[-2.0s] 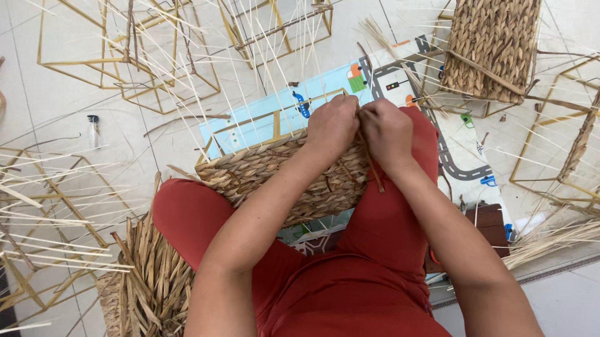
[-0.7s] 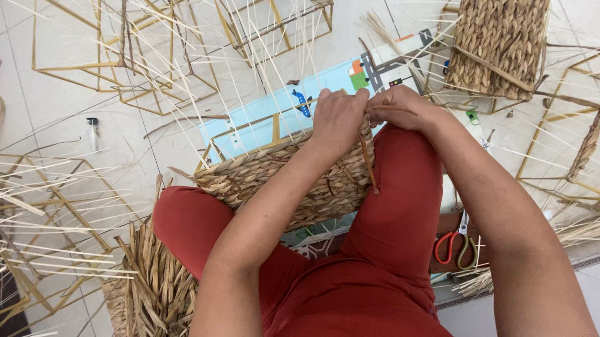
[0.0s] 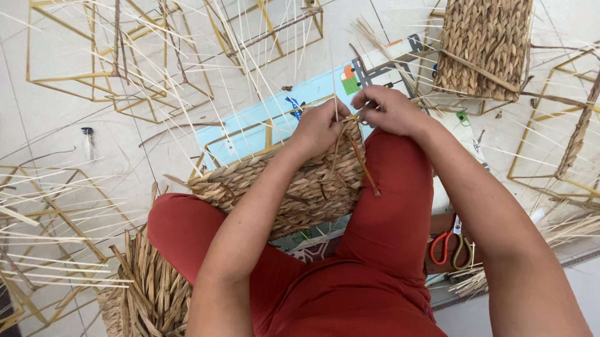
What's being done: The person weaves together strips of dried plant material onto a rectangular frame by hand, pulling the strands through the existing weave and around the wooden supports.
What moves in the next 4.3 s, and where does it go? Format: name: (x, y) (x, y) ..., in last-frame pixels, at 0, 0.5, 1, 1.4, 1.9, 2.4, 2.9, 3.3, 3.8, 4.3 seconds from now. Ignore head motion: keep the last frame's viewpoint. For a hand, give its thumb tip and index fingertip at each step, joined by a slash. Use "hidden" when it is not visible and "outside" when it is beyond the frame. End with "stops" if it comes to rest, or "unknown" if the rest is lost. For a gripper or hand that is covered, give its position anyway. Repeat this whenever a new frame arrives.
left hand: (338, 124)/(342, 113) (338, 122)/(344, 114) (340, 120)/(347, 111) (351, 108)/(346, 115) (343, 125)/(351, 113) (340, 125)/(348, 112) (357, 116)/(347, 84) (340, 115)/(331, 109) (356, 105)/(357, 93) (346, 126)/(342, 115)
right hand: (366, 110)/(361, 100) (382, 88)/(383, 85) (393, 80)/(392, 87) (376, 112)/(363, 120) (360, 136)/(362, 129) (362, 115)/(366, 114) (355, 111)/(357, 110) (353, 114)/(353, 123) (353, 116)/(348, 117) (357, 110)/(354, 114)

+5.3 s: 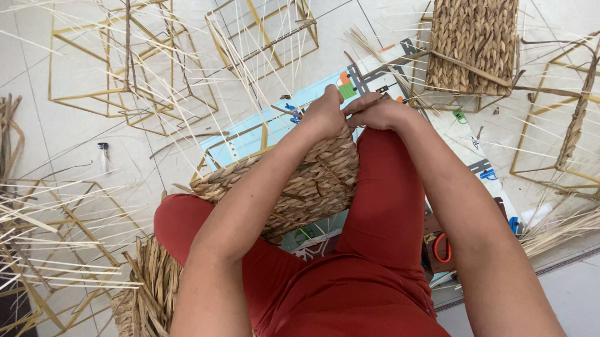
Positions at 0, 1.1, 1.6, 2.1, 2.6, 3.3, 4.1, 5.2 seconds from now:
partly woven rectangular basket: (286, 183) (280, 180) (280, 180) (283, 179) (283, 175) (286, 169) (277, 175) (283, 176)
left hand: (343, 116)/(336, 100) (332, 117)/(334, 115) (338, 122)/(336, 117) (339, 121)/(339, 118) (341, 118)/(344, 112) (266, 132)/(270, 127) (260, 166)/(268, 144) (267, 176)/(278, 146)
right hand: (351, 124)/(341, 114) (353, 112)/(350, 111) (352, 116)/(349, 111) (361, 114)/(362, 107) (376, 113)/(385, 115) (345, 137)/(343, 124) (304, 165)/(294, 141) (312, 176)/(297, 154)

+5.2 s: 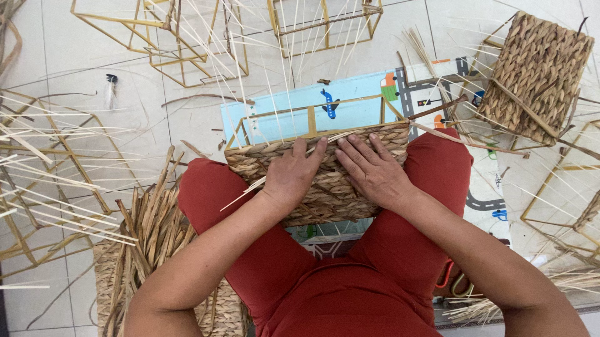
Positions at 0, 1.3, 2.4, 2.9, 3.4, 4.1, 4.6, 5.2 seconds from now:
left hand: (302, 165)/(322, 137) (322, 159)/(320, 135) (322, 160)/(317, 157) (320, 160)/(317, 158) (321, 155)/(315, 156) (322, 144)/(316, 143) (295, 141)/(286, 130) (295, 120)/(289, 118)
right hand: (347, 174)/(339, 150) (331, 170)/(330, 137) (340, 120)/(335, 120) (341, 116)/(339, 118) (332, 114)/(332, 115) (328, 124)/(328, 122) (327, 43)/(335, 44) (339, 110)/(336, 109)

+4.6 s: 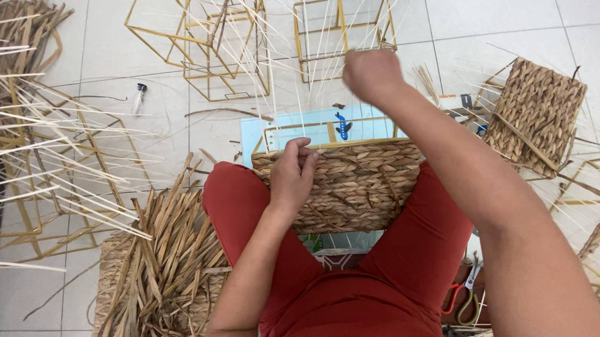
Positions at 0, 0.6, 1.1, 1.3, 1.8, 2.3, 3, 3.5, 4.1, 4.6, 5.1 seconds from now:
left hand: (314, 153)/(307, 141) (314, 133)/(308, 130) (270, 162)/(275, 155) (272, 165)/(276, 152) (261, 166)/(261, 163) (265, 168)/(262, 163) (262, 176)/(256, 173) (260, 183)/(257, 182) (243, 176)/(242, 172) (271, 156)/(279, 151) (288, 154)/(288, 150)
right hand: (351, 67)/(357, 68) (358, 128)/(355, 127) (310, 176)/(306, 156) (314, 181)/(306, 162) (289, 188)/(294, 149) (309, 145)/(306, 140) (277, 150)/(273, 146) (277, 125)/(279, 124) (277, 159)/(265, 149) (308, 150)/(308, 148) (316, 171)/(313, 167)

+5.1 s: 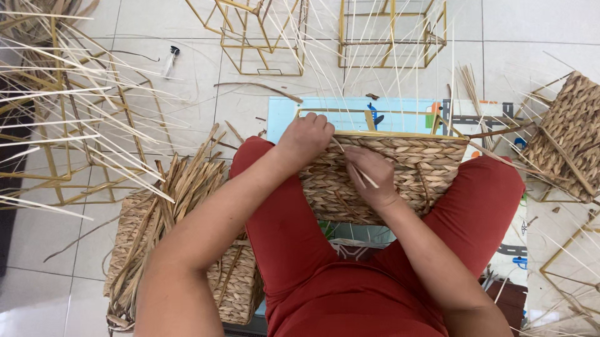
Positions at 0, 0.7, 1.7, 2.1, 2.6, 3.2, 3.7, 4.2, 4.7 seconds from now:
partly woven rectangular basket: (377, 173) (374, 175) (373, 166) (375, 169) (365, 162) (368, 152) outside outside outside
left hand: (320, 136)/(321, 132) (322, 123)/(316, 120) (312, 111)/(310, 112) (311, 105)/(312, 109) (294, 149)/(281, 135) (289, 133)/(292, 124) (354, 96)/(357, 72) (196, 146)/(196, 143) (258, 149)/(252, 141)
right hand: (348, 157)/(346, 153) (348, 153)/(341, 140) (349, 149)/(346, 137) (349, 147)/(348, 140) (361, 150)/(359, 135) (436, 178)/(435, 170) outside outside (490, 106)/(485, 106)

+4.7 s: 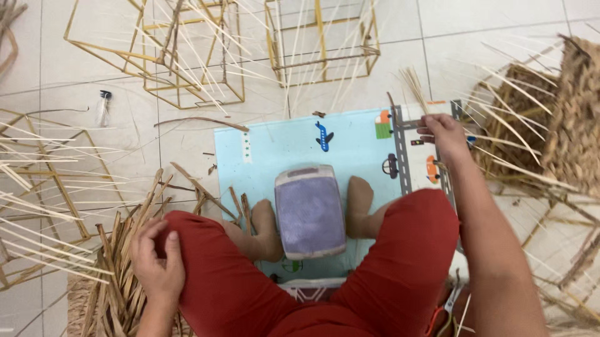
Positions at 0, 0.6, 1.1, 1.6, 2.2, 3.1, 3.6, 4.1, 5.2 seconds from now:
yellow rectangular frame with white spokes: (322, 37) (362, 55) (383, 52) (311, 160) (290, 203) (266, 243) (269, 222) (274, 208) (305, 182)
wide dried plant strip: hidden hidden hidden hidden hidden hidden (78, 278) (101, 274) outside
left hand: (172, 233)/(163, 224) outside/(173, 336) (170, 268)/(166, 260) (201, 212)/(176, 193) (211, 232)/(197, 210) (216, 275)/(187, 249) (96, 278)/(83, 277) (118, 285)/(96, 291) outside
right hand: (433, 118)/(429, 118) (434, 76)/(443, 74) (444, 48)/(438, 61) (472, 193)/(439, 196) (396, 233)/(398, 228) (346, 286)/(349, 270) (352, 283)/(355, 264) (362, 269)/(365, 249) (375, 206)/(391, 198)

